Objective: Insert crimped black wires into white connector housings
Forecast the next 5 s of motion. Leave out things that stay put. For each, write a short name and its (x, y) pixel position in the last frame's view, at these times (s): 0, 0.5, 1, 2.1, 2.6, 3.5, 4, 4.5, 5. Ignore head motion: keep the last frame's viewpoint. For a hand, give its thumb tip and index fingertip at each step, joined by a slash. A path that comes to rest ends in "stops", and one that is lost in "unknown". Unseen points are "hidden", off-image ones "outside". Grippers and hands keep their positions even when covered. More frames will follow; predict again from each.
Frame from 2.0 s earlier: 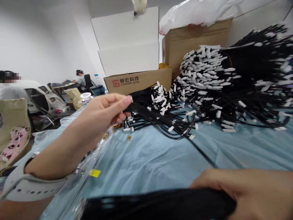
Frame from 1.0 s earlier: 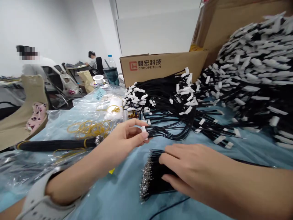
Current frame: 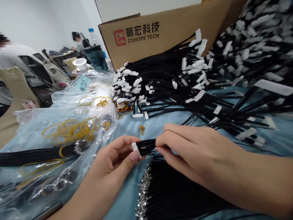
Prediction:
black wire harness with white connectors: (151, 145) (147, 147) (148, 150) (152, 147) (161, 145) (155, 145) (155, 144) (155, 152) (154, 153)
left hand: (146, 148)/(146, 145) (148, 152)/(146, 143) (149, 153)/(147, 146) (148, 152)/(148, 146) (146, 152)/(149, 147) (146, 150)/(148, 144) (146, 151)/(146, 144) (150, 157)/(150, 147) (151, 160)/(153, 149)
right hand: (165, 147)/(162, 153) (161, 148)/(161, 153) (157, 150)/(161, 155) (158, 161)/(160, 158) (174, 160)/(181, 172) (163, 163)/(168, 172) (168, 164)/(169, 171) (169, 154)/(170, 161) (168, 157)/(172, 168)

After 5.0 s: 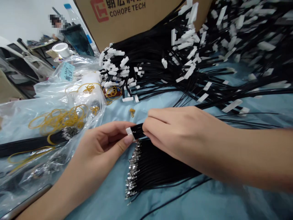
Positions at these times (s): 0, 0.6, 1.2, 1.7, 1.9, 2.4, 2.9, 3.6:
black wire harness with white connectors: (140, 130) (139, 132) (199, 110) (188, 108) (186, 107) (211, 106) (212, 107) (206, 105)
left hand: (138, 137)/(139, 127) (139, 137)/(142, 125) (138, 137)/(143, 127) (129, 125)/(127, 116) (130, 127)/(127, 118) (136, 130)/(132, 120) (134, 131)/(132, 121) (138, 127)/(135, 119)
right hand: (154, 132)/(157, 141) (150, 130)/(151, 134) (147, 132)/(147, 137) (173, 140)/(159, 140) (161, 137)/(159, 144) (154, 132)/(157, 137) (154, 133)/(157, 138) (150, 133)/(153, 139)

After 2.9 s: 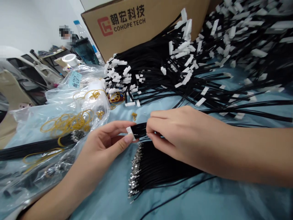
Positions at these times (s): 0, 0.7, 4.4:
left hand: (137, 134)/(135, 125) (140, 130)/(137, 122) (120, 56)/(115, 50)

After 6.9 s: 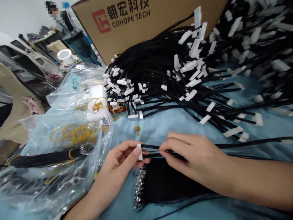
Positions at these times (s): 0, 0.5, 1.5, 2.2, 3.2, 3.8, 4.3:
black wire harness with white connectors: (219, 146) (221, 149) (221, 151) (237, 149) (221, 149) stops
left hand: (144, 145)/(146, 145) (145, 147)/(147, 147) (146, 148)/(147, 147) (145, 150)/(147, 150) (144, 151)/(145, 152) (145, 153)/(147, 153) (146, 153)/(148, 153)
right hand: (165, 149)/(163, 154) (165, 154)/(163, 159) (166, 157)/(166, 165) (170, 147)/(169, 154) (167, 155)/(165, 161) (164, 157)/(165, 162) (161, 159)/(162, 164)

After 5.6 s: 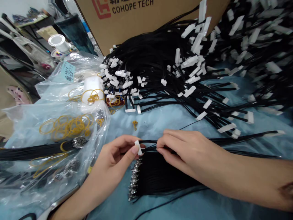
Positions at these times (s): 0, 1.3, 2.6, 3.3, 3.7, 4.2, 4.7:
black wire harness with white connectors: (216, 141) (208, 142) (215, 140) (215, 139) (217, 140) (215, 141) (219, 141)
right hand: (163, 148)/(163, 154) (165, 164)/(157, 166) (159, 143)/(162, 152) (160, 143)/(164, 152) (158, 145)/(161, 153) (153, 143)/(157, 151) (163, 151)/(167, 161)

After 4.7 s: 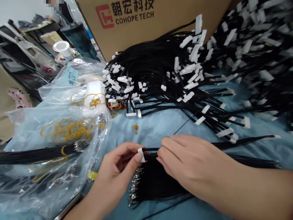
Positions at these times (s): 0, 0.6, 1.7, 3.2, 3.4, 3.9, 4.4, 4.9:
black wire harness with white connectors: (217, 145) (209, 145) (217, 144) (224, 142) (224, 142) (222, 143) (218, 143) (214, 144)
left hand: (144, 152)/(146, 152) (140, 148)/(143, 147) (142, 150)/(145, 148) (145, 152)/(147, 150) (146, 152)/(150, 149) (146, 153)/(151, 149) (147, 157)/(150, 151) (148, 156)/(151, 152)
right hand: (164, 155)/(168, 165) (162, 160)/(159, 168) (160, 148)/(169, 161) (161, 153)/(167, 162) (161, 151)/(167, 160) (157, 152)/(164, 161) (153, 152)/(161, 160) (151, 153)/(156, 160)

